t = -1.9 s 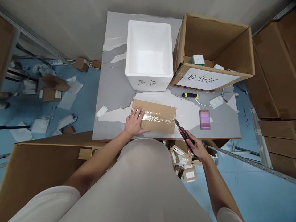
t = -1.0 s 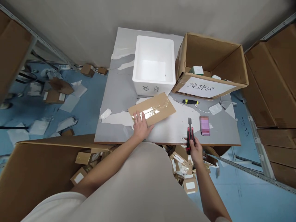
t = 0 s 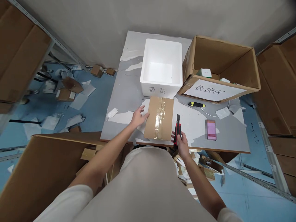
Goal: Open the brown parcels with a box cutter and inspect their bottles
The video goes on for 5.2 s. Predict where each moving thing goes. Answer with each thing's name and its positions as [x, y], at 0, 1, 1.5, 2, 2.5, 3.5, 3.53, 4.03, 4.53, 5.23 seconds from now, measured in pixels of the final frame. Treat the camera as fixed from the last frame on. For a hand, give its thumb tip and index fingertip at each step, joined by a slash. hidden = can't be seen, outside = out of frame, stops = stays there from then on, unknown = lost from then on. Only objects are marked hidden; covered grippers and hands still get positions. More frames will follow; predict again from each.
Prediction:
brown taped cardboard parcel: [159, 118] [157, 114] [156, 116] [157, 117] [157, 116] [156, 116] [156, 116] [156, 113] [157, 114] [156, 117]
red and black box cutter: [177, 131] [184, 117] [185, 126] [187, 133] [186, 142] [184, 136] stops
left hand: [149, 114]/[145, 106] [145, 121]/[140, 110] [155, 128]/[148, 109] [154, 128]/[148, 109] [154, 128]/[148, 110] [151, 132]/[152, 123] [151, 132]/[152, 123] [150, 134]/[153, 123] [142, 133]/[143, 109] [134, 126]/[141, 111]
right hand: [177, 135]/[177, 132] [185, 119]/[186, 114] [187, 128]/[186, 121] [189, 136]/[186, 128] [187, 144]/[185, 136] [168, 117]/[168, 107] [166, 116]/[165, 107] [168, 93]/[172, 97] [166, 113]/[166, 102] [170, 145]/[161, 138]

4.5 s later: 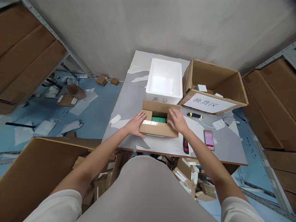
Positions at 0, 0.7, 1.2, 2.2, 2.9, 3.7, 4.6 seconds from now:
brown taped cardboard parcel: [160, 120] [159, 124] [160, 119] [159, 124] [159, 123] [159, 123] [153, 111]
green and white product box: [159, 120] [159, 120] [159, 120] [159, 120] [155, 117] [160, 120] [176, 136]
left hand: [145, 138]/[147, 115] [138, 132]/[145, 117] [161, 126]/[158, 127] unknown
right hand: [169, 120]/[168, 110] [172, 152]/[163, 144] [163, 124]/[162, 126] [174, 124]/[176, 113] [164, 122]/[164, 115] [161, 121]/[161, 112] [181, 144]/[181, 126]

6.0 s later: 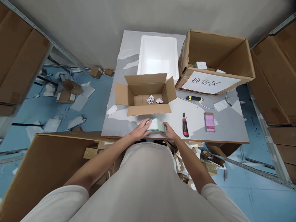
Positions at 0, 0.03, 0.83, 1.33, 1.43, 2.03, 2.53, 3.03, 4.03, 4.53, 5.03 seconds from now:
green and white product box: [156, 126] [156, 126] [155, 127] [157, 128] [157, 128] [156, 126] [154, 127] [154, 136] stops
pale blue bottle with metal lid: hidden hidden hidden [157, 127] [157, 127] [155, 126] [153, 122] [158, 97] [162, 97] [163, 98] [166, 99]
left hand: [151, 131]/[153, 120] [150, 131]/[151, 120] [154, 132]/[152, 118] [156, 135]/[159, 126] [157, 136]/[158, 126] [157, 135]/[151, 129] [155, 134]/[153, 120] [158, 124]/[148, 107] [151, 115]/[156, 110] [143, 109]/[160, 115] [143, 113]/[158, 117]
right hand: [161, 134]/[163, 124] [161, 135]/[162, 124] [158, 132]/[154, 127] [159, 135]/[161, 127] [159, 135]/[161, 127] [158, 128]/[154, 128] [165, 126]/[161, 121] [170, 81]/[171, 73] [179, 82]/[175, 73] [180, 80]/[177, 75] [184, 80]/[185, 75]

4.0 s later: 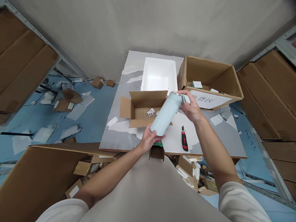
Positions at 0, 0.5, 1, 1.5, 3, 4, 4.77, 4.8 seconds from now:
green and white product box: [157, 150] [157, 150] [157, 150] [155, 147] [156, 138] [157, 136] [181, 136] [185, 135]
pale blue bottle with metal lid: [166, 114] [167, 115] [169, 116] [172, 140] [156, 138] hidden hidden hidden
left hand: [156, 130]/[159, 125] [148, 124]/[163, 129] [148, 128]/[161, 132] [157, 158]/[162, 140] [152, 139]/[151, 135] [156, 135]/[157, 129] [167, 129]/[165, 117] [167, 129]/[165, 117]
right hand: [182, 103]/[178, 95] [182, 101]/[179, 97] [186, 101]/[186, 97] [185, 140]/[191, 133] [158, 146]/[156, 136] [155, 144]/[155, 131] [188, 138]/[190, 124] [195, 138]/[198, 123]

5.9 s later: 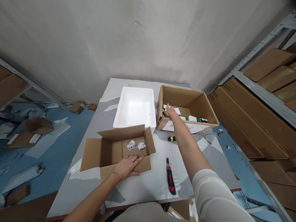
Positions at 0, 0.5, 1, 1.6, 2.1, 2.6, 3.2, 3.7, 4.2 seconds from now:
brown taped cardboard parcel: [123, 151] [125, 151] [129, 145] [135, 172] [141, 171] outside outside hidden hidden
left hand: [139, 176]/[143, 159] [117, 181]/[117, 167] [109, 174]/[106, 163] [110, 199]/[110, 178] [114, 206]/[113, 186] outside outside/[198, 219] [132, 190]/[130, 178] outside

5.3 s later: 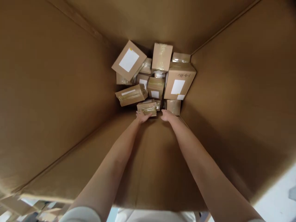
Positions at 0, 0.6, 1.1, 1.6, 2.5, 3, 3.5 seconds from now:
small brown parcel with long white label: [147, 109] [139, 109] [135, 111] [145, 109] hidden outside outside
left hand: [151, 114]/[142, 110] [142, 113]/[126, 109] unknown
right hand: [160, 117]/[160, 112] [151, 115]/[150, 109] [145, 115]/[145, 111] [163, 111]/[167, 111] outside outside outside

